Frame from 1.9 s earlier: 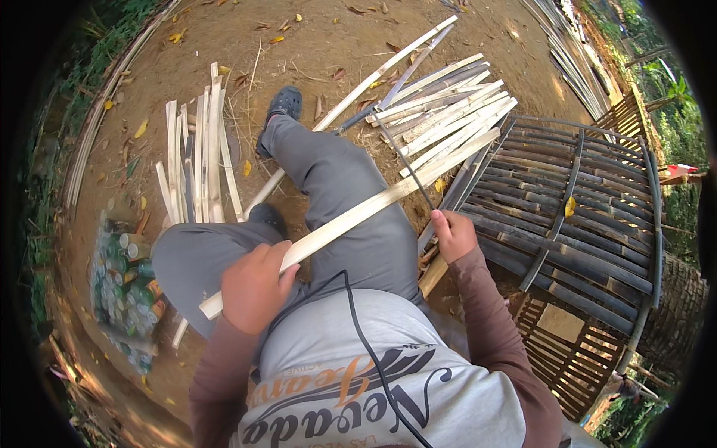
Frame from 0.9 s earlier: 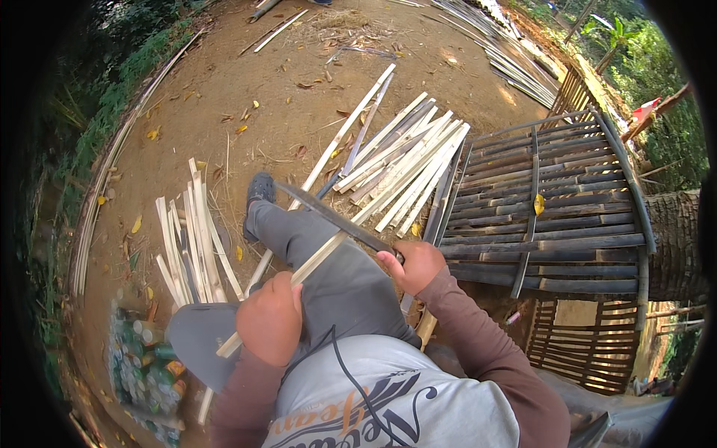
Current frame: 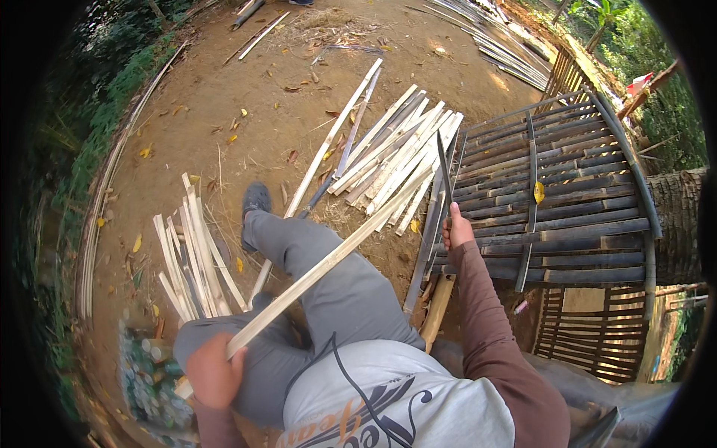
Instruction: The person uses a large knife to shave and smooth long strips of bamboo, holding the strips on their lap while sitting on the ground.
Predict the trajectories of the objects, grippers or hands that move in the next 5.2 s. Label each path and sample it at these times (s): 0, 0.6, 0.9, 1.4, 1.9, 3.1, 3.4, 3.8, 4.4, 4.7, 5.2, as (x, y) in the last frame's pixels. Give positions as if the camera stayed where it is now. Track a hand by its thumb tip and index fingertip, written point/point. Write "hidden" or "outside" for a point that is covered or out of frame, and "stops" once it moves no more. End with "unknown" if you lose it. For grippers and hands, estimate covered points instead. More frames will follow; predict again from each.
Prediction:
large knife: (446, 179) (313, 270) (313, 283) (382, 175) (372, 191) (376, 216) (444, 186) (387, 201) (395, 189) (472, 189) (380, 210)
pale shaved bamboo strip: (330, 260) (333, 264) (342, 266) (333, 241) (332, 269) (321, 254) (319, 261) (321, 259) (314, 257) (319, 257) (313, 278)
left hand: (243, 351)/(231, 343) (274, 348)/(258, 349) (282, 348)/(268, 351) (261, 360)/(249, 361) (265, 374)/(253, 373) (234, 367)/(220, 370) (225, 372)/(211, 377) (221, 368)/(207, 371) (218, 363)/(207, 366) (216, 357)/(202, 366) (206, 370)/(192, 372)
right hand: (453, 201)/(444, 226) (354, 292)/(375, 292) (360, 295)/(383, 290) (407, 206)/(420, 221) (399, 222)/(409, 240) (407, 235)/(418, 240) (445, 213)/(434, 234) (412, 228)/(420, 235) (412, 225)/(417, 236) (469, 207)/(473, 222) (416, 242)/(424, 240)

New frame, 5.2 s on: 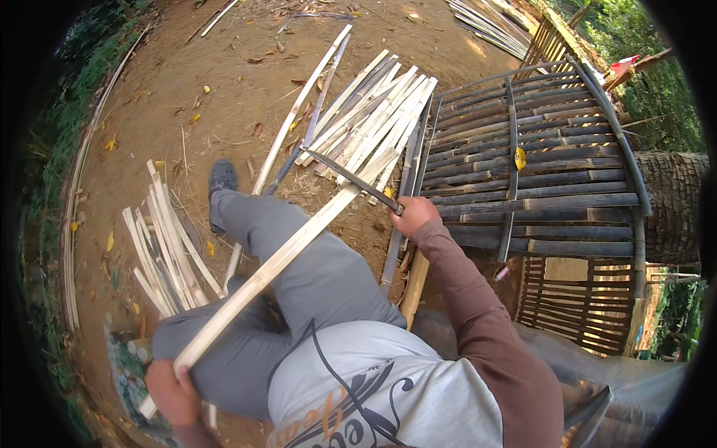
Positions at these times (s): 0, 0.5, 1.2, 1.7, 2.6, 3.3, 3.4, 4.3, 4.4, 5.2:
large knife: (353, 179) (387, 157) (403, 168) (369, 189) (329, 199) (291, 137) (286, 143) (245, 136) (222, 106) hidden
pale shaved bamboo strip: (286, 255) (290, 255) (212, 255) (180, 284) (168, 222) stops
tan bamboo strip with node: hidden hidden hidden hidden hidden (342, 118) (341, 116) (327, 97) (317, 88) (214, 94)
left hand: (186, 368)/(174, 372) (188, 362)/(176, 365) (162, 351)/(158, 361) (192, 342)/(194, 352) (137, 285)/(135, 279) (183, 286)/(179, 286) (184, 283)/(180, 282) (194, 273)/(186, 271) (196, 266)/(188, 264) (230, 111)/(223, 101)
right hand: (393, 211)/(401, 210) (402, 196)/(408, 197) (406, 197)/(411, 204) (379, 216)/(387, 220) (335, 223)/(346, 226) (316, 160)/(312, 153) (314, 156)/(310, 149) (288, 127)/(288, 125) (274, 109)/(276, 103) outside

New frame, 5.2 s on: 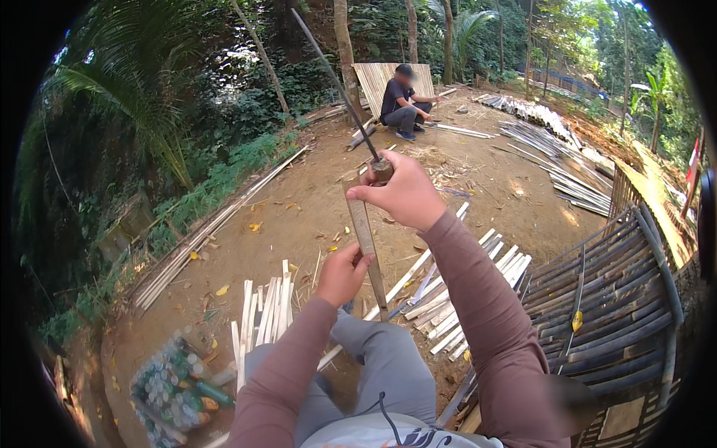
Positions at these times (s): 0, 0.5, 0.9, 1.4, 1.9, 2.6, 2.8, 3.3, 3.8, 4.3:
large knife: (339, 90) (388, 214) (399, 232) (457, 215) (473, 165) (473, 113) (489, 126) (451, 205) (383, 243) (366, 286)
tan bamboo strip with node: (367, 249) (270, 206) (252, 227) (328, 252) (382, 243) (407, 204) (409, 212) (325, 216) (333, 221) (374, 252)
left hand: (370, 259)/(367, 251) (243, 183)/(246, 179) (217, 223)/(216, 219) (231, 269)/(231, 267) (307, 324)/(300, 309) (337, 326)/(337, 336) (329, 320)/(330, 336) (315, 302)/(325, 314) (320, 307)/(327, 318) (344, 324)/(343, 339)
right hand: (350, 195)/(371, 180) (375, 260)/(388, 271) (382, 280)/(390, 289) (408, 239)/(418, 247) (429, 193)/(442, 198) (438, 127)/(449, 134) (459, 126)/(462, 132) (436, 227)/(434, 245) (377, 285)/(387, 293) (391, 315)/(415, 308)

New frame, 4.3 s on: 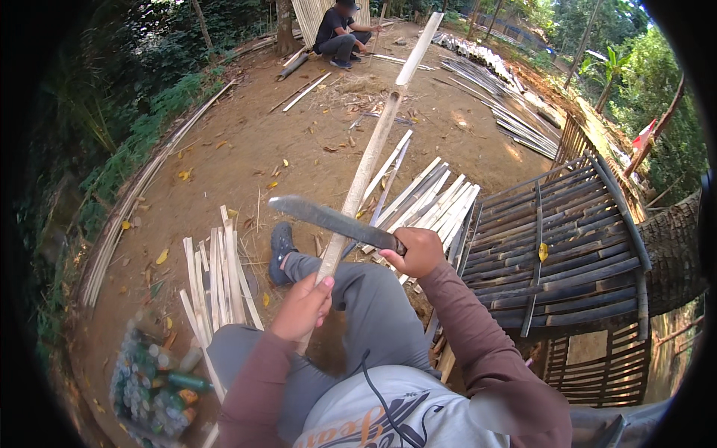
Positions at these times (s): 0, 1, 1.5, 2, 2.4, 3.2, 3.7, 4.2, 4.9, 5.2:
large knife: (339, 224) (431, 110) (356, 279) (389, 297) (396, 277) (401, 174) (266, 217) (254, 233) (217, 224) (247, 234)
tan bamboo strip with node: (361, 181) (368, 174) (379, 264) (394, 306) (389, 305) (256, 259) (219, 263) (208, 220) (212, 213) (210, 221)
left hand: (329, 276)/(330, 294) (329, 282)/(330, 298) (342, 336)/(340, 348) (356, 358)/(349, 370) (346, 366)/(334, 359) (220, 307)/(218, 300) (180, 276)/(180, 279) (169, 228)/(172, 234) (136, 191)/(158, 221) (136, 203)/(149, 227)
right hand: (376, 255)/(399, 244) (439, 154)/(455, 167) (388, 301)/(404, 295) (410, 319)/(421, 324) (415, 305)/(419, 314) (403, 206)/(406, 223) (279, 252)/(282, 250) (277, 267)/(279, 261) (241, 257)/(249, 270) (257, 259)/(267, 268)

